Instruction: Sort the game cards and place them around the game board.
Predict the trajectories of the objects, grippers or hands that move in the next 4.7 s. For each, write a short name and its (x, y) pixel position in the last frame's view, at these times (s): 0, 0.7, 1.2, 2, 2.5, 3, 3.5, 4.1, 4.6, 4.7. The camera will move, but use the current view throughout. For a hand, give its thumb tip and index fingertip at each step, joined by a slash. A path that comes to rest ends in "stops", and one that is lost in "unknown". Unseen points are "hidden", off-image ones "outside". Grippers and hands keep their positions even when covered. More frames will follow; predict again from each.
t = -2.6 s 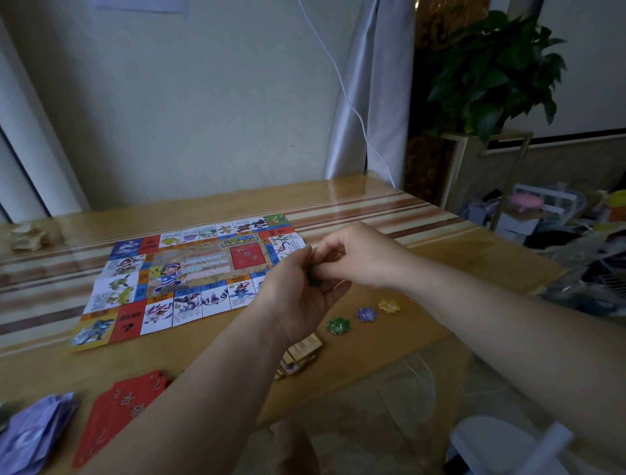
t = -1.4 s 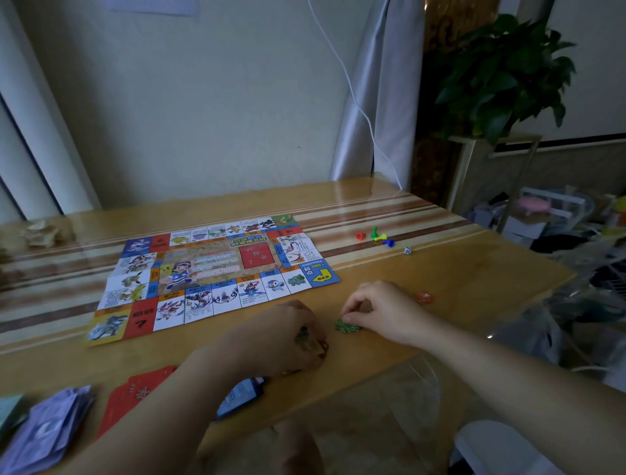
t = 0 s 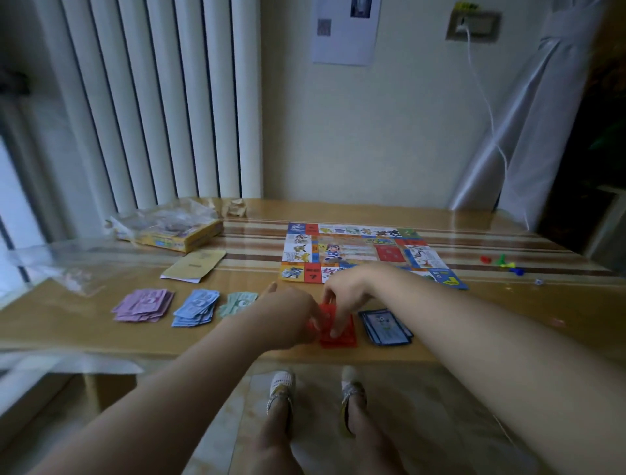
deck of red cards: (337, 328) (332, 325) (329, 263) (357, 288) (356, 240) (354, 236) (362, 234) (359, 231) (364, 219) (363, 218)
left hand: (320, 328)/(328, 319) (314, 334)/(323, 323) (312, 267)/(313, 238) (329, 297)/(351, 257) (339, 224)/(358, 253) (336, 208)/(381, 243) (344, 209)/(386, 230) (348, 208)/(375, 225) (364, 209)/(377, 228) (364, 208)/(375, 227)
right hand: (325, 334)/(324, 314) (322, 336)/(324, 312) (332, 262)/(322, 259) (362, 291)/(344, 281) (356, 256)/(347, 247) (355, 251)/(341, 235) (358, 241)/(350, 229) (349, 240)/(356, 198) (353, 236)/(358, 202) (353, 238)/(358, 190)

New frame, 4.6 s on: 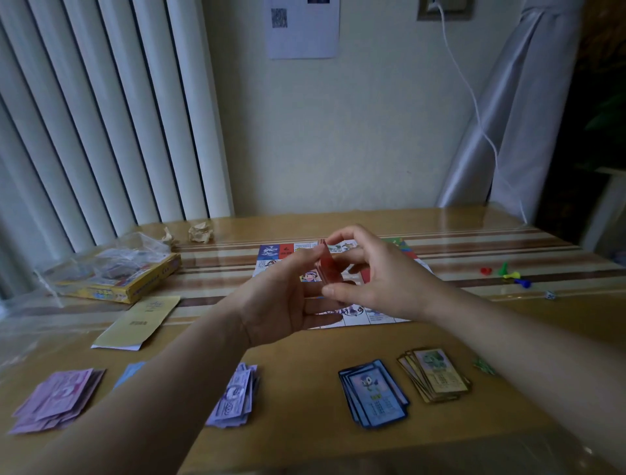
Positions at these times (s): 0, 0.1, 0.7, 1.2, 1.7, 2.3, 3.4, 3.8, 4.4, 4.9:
deck of red cards: (329, 267) (329, 264) (327, 228) (339, 209) (371, 272) (372, 268) (375, 274) stops
left hand: (329, 252)/(351, 266) (328, 249)/(349, 265) (321, 192)/(348, 235) (344, 199)/(358, 223) (347, 286)/(347, 276) (349, 281)/(350, 265) (361, 381)/(350, 349) (397, 406)/(382, 347) (395, 408)/(368, 347) (391, 402)/(380, 338)
right hand: (318, 287)/(321, 239) (317, 291)/(320, 223) (332, 253)/(318, 199) (333, 230)/(332, 199) (373, 282)/(365, 264) (359, 271)/(351, 262) (414, 370)/(386, 329) (431, 388)/(401, 344) (432, 389)/(408, 343) (422, 368)/(408, 345)

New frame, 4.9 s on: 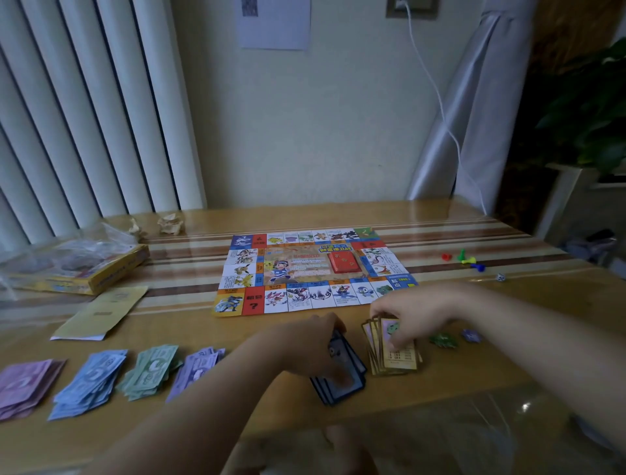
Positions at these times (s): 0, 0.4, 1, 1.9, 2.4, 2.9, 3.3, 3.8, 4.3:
stack of blue cards: (338, 370) (276, 380) (271, 384) stops
stack of yellow cards: (392, 346) (354, 300) (317, 265) (325, 268) (292, 271) (270, 264) (297, 278) (292, 303) (271, 303)
yellow card with green Bulbasaur picture: (399, 344) (358, 300) (321, 261) (378, 253) (404, 315) stops
yellow card with green and white creature: hidden hidden hidden (333, 264) (300, 267) (278, 259) (306, 275) (309, 303) (293, 308)
left hand: (352, 375)/(345, 319) (299, 376)/(286, 341) (322, 240)/(346, 251) (341, 268)/(344, 266) (308, 272)/(315, 268) (289, 261)/(295, 259) (314, 280)/(317, 276) (301, 304)/(308, 306) (285, 311)/(288, 309)
right hand: (381, 344)/(371, 325) (344, 296)/(336, 283) (320, 259)/(313, 235) (380, 252)/(371, 246) (394, 312)/(393, 298) (390, 314)/(394, 296) (335, 272)/(338, 275) (311, 301)/(315, 302) (292, 313)/(295, 311)

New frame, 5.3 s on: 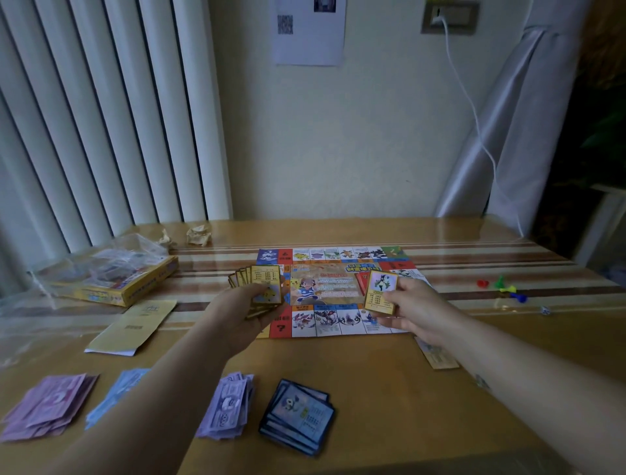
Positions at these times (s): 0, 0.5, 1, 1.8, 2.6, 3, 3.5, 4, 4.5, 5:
stack of yellow cards: (257, 288) (238, 264) (215, 253) (291, 280) (303, 260) (321, 261) (340, 266) (349, 262) (345, 257) (363, 261)
yellow card with green and white creature: (381, 292) (371, 265) (332, 229) (396, 246) (409, 236) (418, 244) (438, 259) (438, 267) (432, 271) hidden
yellow card with Pikachu picture: (266, 285) (246, 261) (221, 250) (296, 278) (309, 259) (326, 261) (343, 266) (352, 261) (349, 256) (370, 259)
left hand: (268, 286)/(275, 287) (248, 264)/(256, 265) (226, 251)/(230, 254) (294, 280)/(303, 275) (307, 258)/(312, 253) (323, 262)/(331, 253) (344, 263)/(351, 259) (353, 258)/(362, 260) (352, 251)/(362, 254) (372, 259)/(385, 260)
right hand: (383, 296)/(375, 289) (369, 279)/(369, 265) (334, 230)/(342, 224) (399, 245)/(406, 238) (414, 230)/(415, 222) (421, 239)/(423, 231) (444, 254)/(444, 248) (439, 265)/(443, 257) (436, 266)/(441, 260) (389, 244)/(387, 255)

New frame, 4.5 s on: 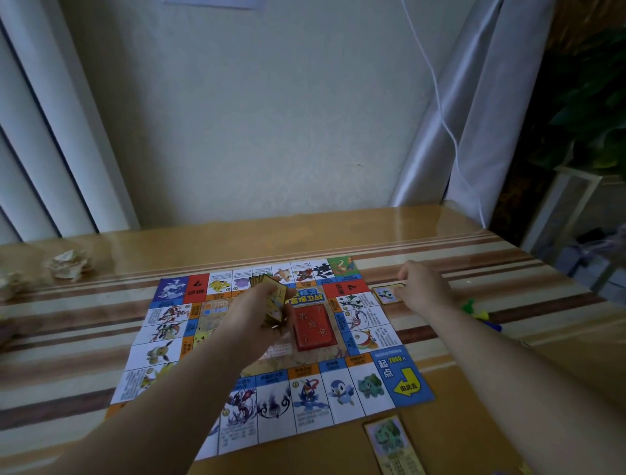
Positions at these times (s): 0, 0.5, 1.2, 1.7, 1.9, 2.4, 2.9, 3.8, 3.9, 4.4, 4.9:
stack of yellow cards: (271, 299) (285, 327) (239, 325) (136, 293) (136, 297) (140, 297) (139, 299) (128, 335) (128, 314) (158, 287) (167, 287)
yellow card with green and white creature: (389, 294) hidden hidden hidden hidden hidden hidden hidden (377, 328) (377, 328) hidden
yellow card with Pikachu picture: (275, 299) (294, 331) (316, 288) (218, 255) (215, 250) (212, 258) stops
yellow card with pale green creature: hidden hidden (239, 337) hidden hidden hidden hidden (85, 360) (84, 337) (130, 307) (182, 283)
left hand: (281, 288)/(294, 291) (298, 324)/(319, 323) (262, 326)/(274, 326) (145, 287)/(158, 290) (145, 289)/(157, 294) (145, 288)/(156, 292) (142, 277)/(160, 287) (148, 344)/(181, 329) (150, 326)/(179, 310) (187, 298)/(205, 293) (194, 291)/(205, 295)
right hand: (393, 286)/(400, 277) (325, 294)/(325, 305) (322, 268)/(329, 269) (231, 249)/(241, 237) (226, 246)/(227, 235) (224, 255)/(219, 248) (204, 233)/(214, 222) (155, 262)/(174, 300) (147, 250)/(182, 278) (171, 258)/(198, 264) (205, 256)/(215, 256)

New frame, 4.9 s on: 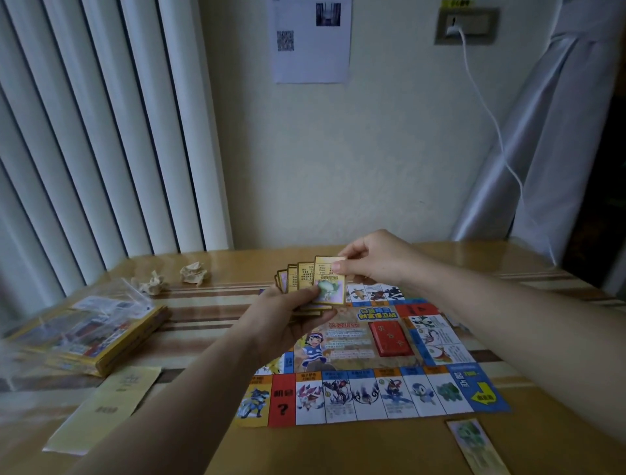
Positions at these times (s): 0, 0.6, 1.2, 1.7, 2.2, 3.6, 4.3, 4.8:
stack of yellow cards: (303, 286) (283, 305) (280, 307) (282, 305) (299, 306) (260, 320) (261, 318) (292, 292)
yellow card with pale green creature: (330, 280) (342, 264) (333, 272) (336, 278) stops
yellow card with purple creature: hidden (288, 303) (286, 305) (287, 304) (312, 302) (319, 274) stops
left hand: (321, 290)/(328, 294) (292, 307)/(296, 305) (289, 304)/(290, 308) (290, 303)/(291, 308) (314, 302)/(323, 309) (251, 293)/(271, 298) (254, 293)/(272, 295) (301, 287)/(320, 286)
right hand: (328, 267)/(332, 268) (346, 264)/(351, 258) (341, 273)/(340, 266) (340, 264)/(346, 250) (305, 286)/(315, 285) (321, 266)/(318, 263) (304, 258)/(306, 254) (324, 258)/(323, 258)

